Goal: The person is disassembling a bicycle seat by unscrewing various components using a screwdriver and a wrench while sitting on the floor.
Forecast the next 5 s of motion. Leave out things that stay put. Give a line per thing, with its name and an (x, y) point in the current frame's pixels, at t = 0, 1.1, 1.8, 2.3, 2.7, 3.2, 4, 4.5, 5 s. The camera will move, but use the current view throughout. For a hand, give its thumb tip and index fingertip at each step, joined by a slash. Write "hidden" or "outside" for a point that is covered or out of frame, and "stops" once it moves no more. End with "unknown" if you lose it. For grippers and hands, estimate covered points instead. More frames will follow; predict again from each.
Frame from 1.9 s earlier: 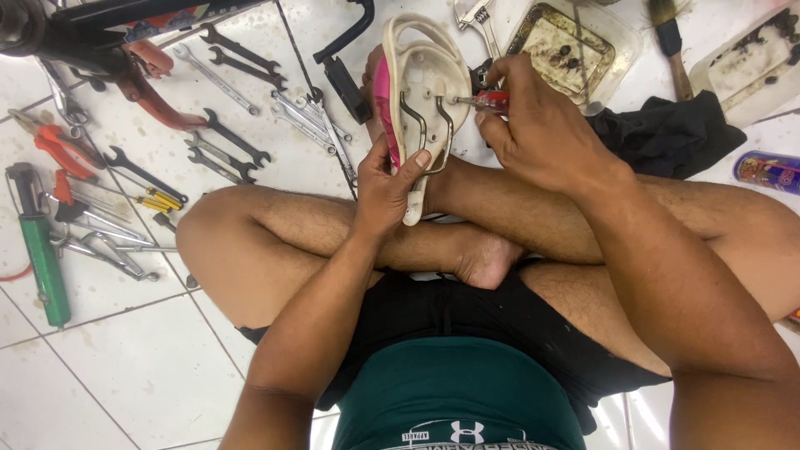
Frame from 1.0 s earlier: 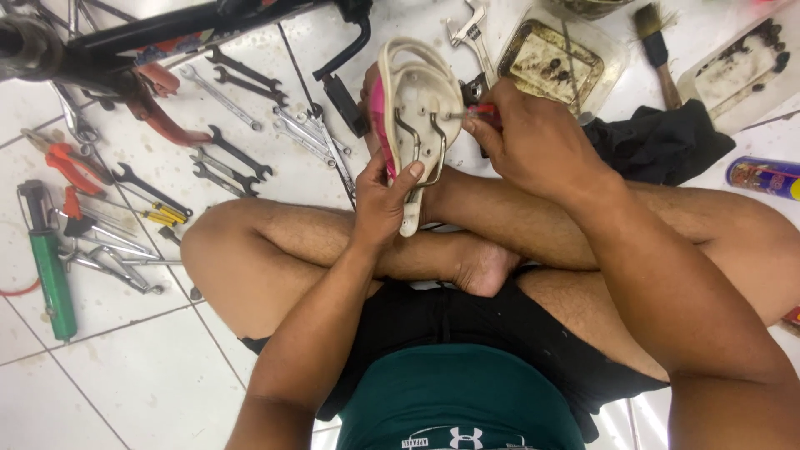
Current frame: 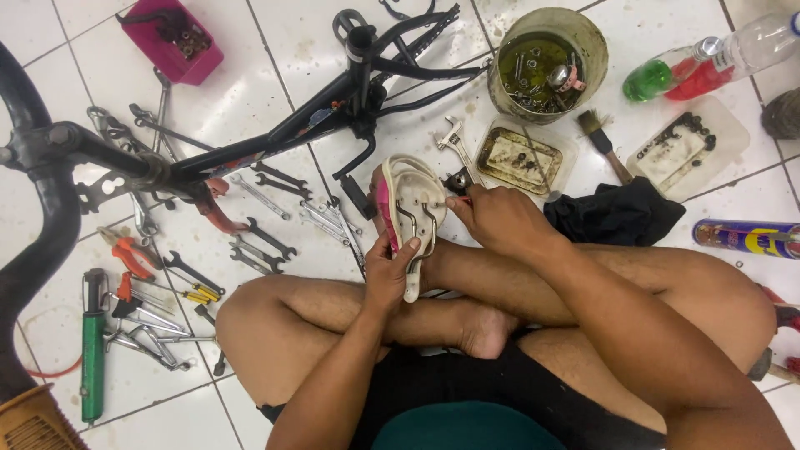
pink and white bicycle seat: (410, 216) (405, 209) (408, 219) (406, 213) (410, 212) (412, 210) (416, 207) (420, 210) (430, 212)
short red-handled screwdriver: (458, 202) (451, 198) (452, 203) (455, 201) (458, 199) (443, 200) (444, 202) (453, 204) (472, 215)
left hand: (420, 241)/(409, 225) (416, 237)/(406, 227) (422, 242)/(410, 228) (424, 246)/(407, 225) (428, 246)/(407, 224) (430, 248)/(403, 222) (434, 252)/(402, 219) (444, 265)/(413, 228) (448, 267)/(420, 227)
right hand: (456, 203)/(475, 205) (451, 209)/(458, 193) (448, 202)/(466, 199) (447, 198)/(465, 213) (448, 198)/(466, 204) (448, 196)/(459, 218) (447, 215)/(456, 204) (449, 213)/(462, 206) (460, 201)/(465, 205)

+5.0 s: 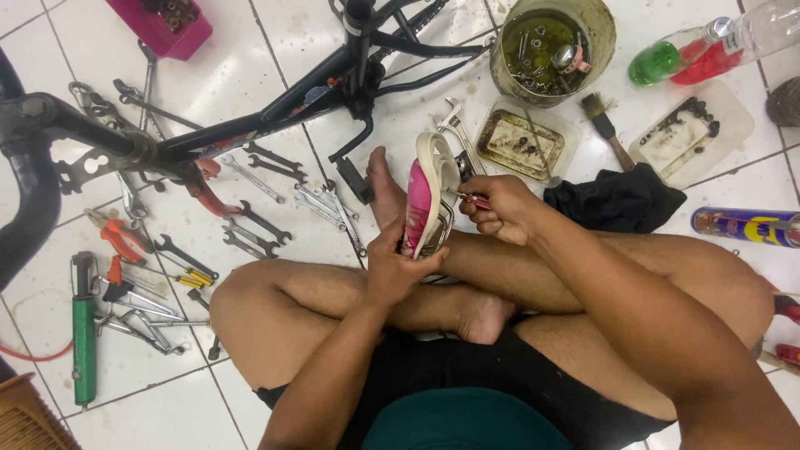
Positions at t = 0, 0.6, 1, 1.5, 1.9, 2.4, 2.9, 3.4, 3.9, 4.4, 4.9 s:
pink and white bicycle seat: (431, 196) (416, 194) (419, 202) (481, 214) (523, 199) (535, 207) (471, 213) (378, 175) (366, 164) (371, 161) (378, 163)
short red-handled screwdriver: (475, 200) (471, 191) (472, 198) (549, 188) (696, 134) (668, 146) (684, 133) (507, 219) (471, 230) (472, 235) (486, 213)
left hand: (450, 253)/(421, 212) (432, 244)/(413, 218) (421, 242)/(414, 218) (477, 222)/(468, 198) (522, 203)/(514, 191) (534, 208)/(526, 195) (466, 225)/(487, 224) (368, 201)/(414, 193) (361, 191)/(413, 180) (363, 186)/(412, 178) (361, 180)/(417, 176)
right hand: (463, 185)/(468, 189) (469, 176)/(463, 167) (461, 182)/(463, 177) (533, 190)/(543, 197) (681, 146)/(679, 158) (648, 159)/(655, 161) (669, 143)/(664, 150) (486, 236)/(474, 230) (445, 247)/(439, 246) (450, 246)/(441, 245) (485, 230)/(463, 194)

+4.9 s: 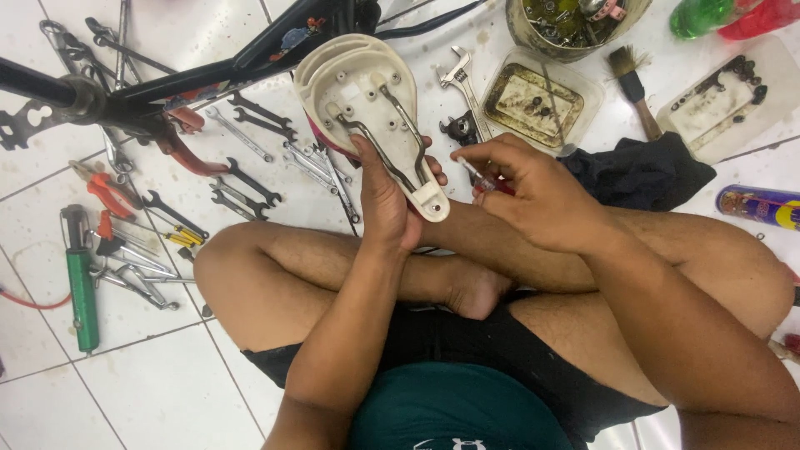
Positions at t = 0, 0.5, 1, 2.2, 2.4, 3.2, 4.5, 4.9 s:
pink and white bicycle seat: (365, 117) (371, 120) (374, 122) (385, 124) (386, 120) (384, 124) stops
short red-handled screwdriver: (486, 180) (476, 186) (474, 192) (457, 206) (462, 204) (462, 204) (470, 202) (461, 214)
left hand: (345, 137)/(411, 134) (353, 129)/(408, 136) (359, 129)/(405, 137) (379, 133)/(406, 132) (384, 136)/(409, 134) (391, 140)/(408, 145) stops
right hand: (483, 200)/(462, 157) (473, 201)/(465, 173) (472, 201)/(461, 183) (471, 216)/(449, 197) (467, 220)/(463, 197) (466, 217)/(463, 196) (461, 211)/(489, 202) (455, 224)/(467, 205)

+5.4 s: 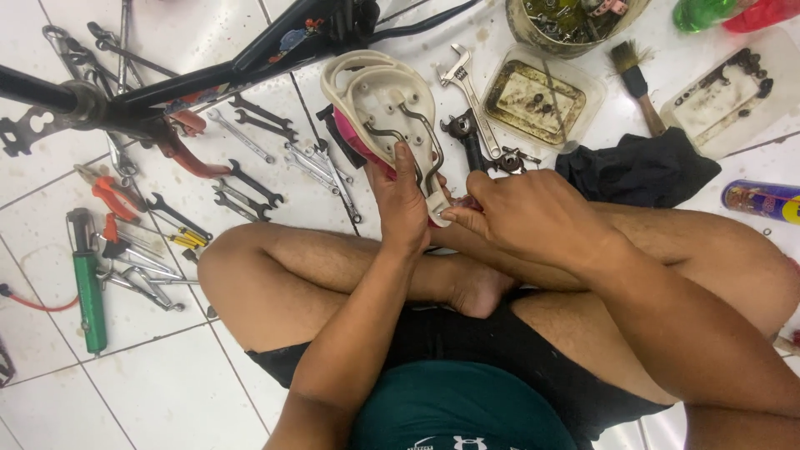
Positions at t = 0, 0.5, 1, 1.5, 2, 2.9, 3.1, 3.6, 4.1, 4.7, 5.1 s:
short red-handled screwdriver: (464, 204) (465, 202) (457, 208) (460, 206) (458, 208) (455, 210) (463, 212) (463, 214) (464, 215) (453, 211) (450, 217)
left hand: (394, 139)/(408, 140) (396, 145)/(393, 135) (399, 143)/(395, 137) (398, 144)/(398, 138) (396, 140)/(396, 136) (397, 141)/(386, 133) (404, 143)/(390, 134) (411, 145)/(386, 136) (416, 147)/(383, 127) (401, 142)/(373, 132) (399, 145)/(378, 135)
right hand: (455, 216)/(486, 204) (448, 211)/(485, 204) (452, 216)/(462, 195) (457, 224)/(465, 197) (452, 225)/(469, 202) (457, 224)/(468, 207) (448, 213)/(483, 212) (447, 222)/(469, 197) (444, 229)/(465, 199) (445, 227)/(455, 206) (436, 227)/(460, 209)

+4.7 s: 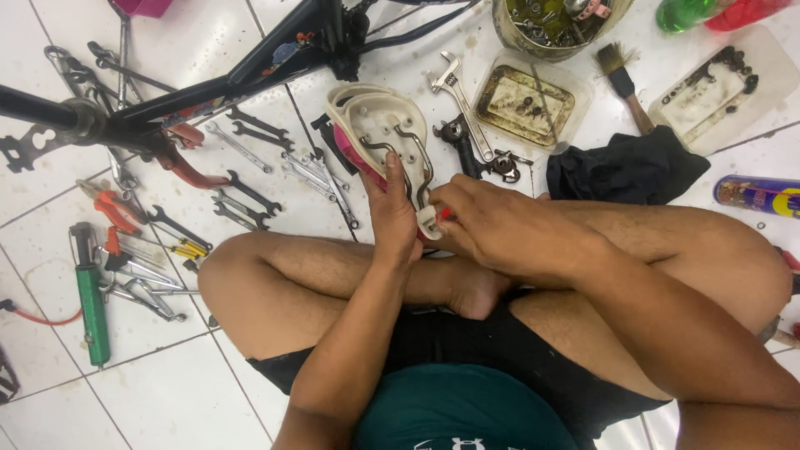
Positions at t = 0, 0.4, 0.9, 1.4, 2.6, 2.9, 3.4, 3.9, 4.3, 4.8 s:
pink and white bicycle seat: (381, 149) (377, 144) (376, 141) (385, 144) (393, 140) (393, 131) (389, 134) (384, 125) (376, 128) (372, 118)
left hand: (393, 148)/(367, 140) (391, 151)/(371, 142) (392, 142)/(367, 142) (398, 144)/(368, 136) (404, 136)/(359, 129) (416, 140)/(368, 122) (398, 140)/(365, 129) (402, 126)/(364, 127) (396, 142)/(371, 132) (390, 125)/(368, 123)
right hand: (437, 229)/(447, 209) (429, 229)/(452, 212) (433, 228)/(446, 205) (435, 236)/(445, 209) (441, 239)/(459, 219) (436, 230)/(470, 220) (436, 230)/(468, 218) (440, 225)/(429, 191) (436, 220)/(463, 212) (449, 215)/(449, 186)

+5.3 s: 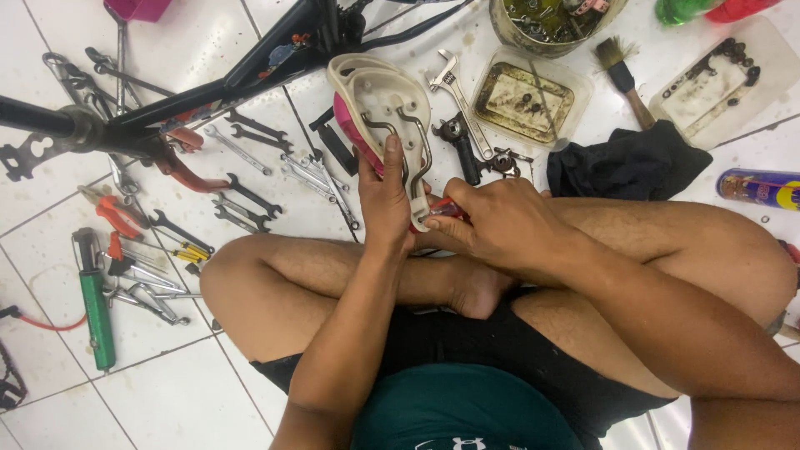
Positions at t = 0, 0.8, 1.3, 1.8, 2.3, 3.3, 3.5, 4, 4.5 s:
pink and white bicycle seat: (381, 126) (446, 133) (498, 153) (555, 161) (545, 161) (471, 173) (467, 181) (465, 183) (473, 183)
short red-handled screwdriver: (444, 210) (511, 166) (671, 84) hidden hidden (579, 126) (542, 145) (524, 115) hidden
left hand: (393, 137)/(370, 132) (432, 147)/(376, 123) (471, 150)/(516, 173) (528, 149)/(567, 180) (520, 156)/(554, 183) (426, 189)/(377, 128) (415, 190)/(436, 181) (421, 193)/(460, 197) (438, 188)/(408, 157)
right hand: (433, 223)/(459, 210) (486, 179)/(497, 169) (678, 102)/(659, 96) (648, 124)/(640, 117) (656, 118)/(655, 119) (530, 131)/(528, 104) (506, 142)/(497, 131) (492, 145)/(484, 143) (491, 136)/(480, 138)

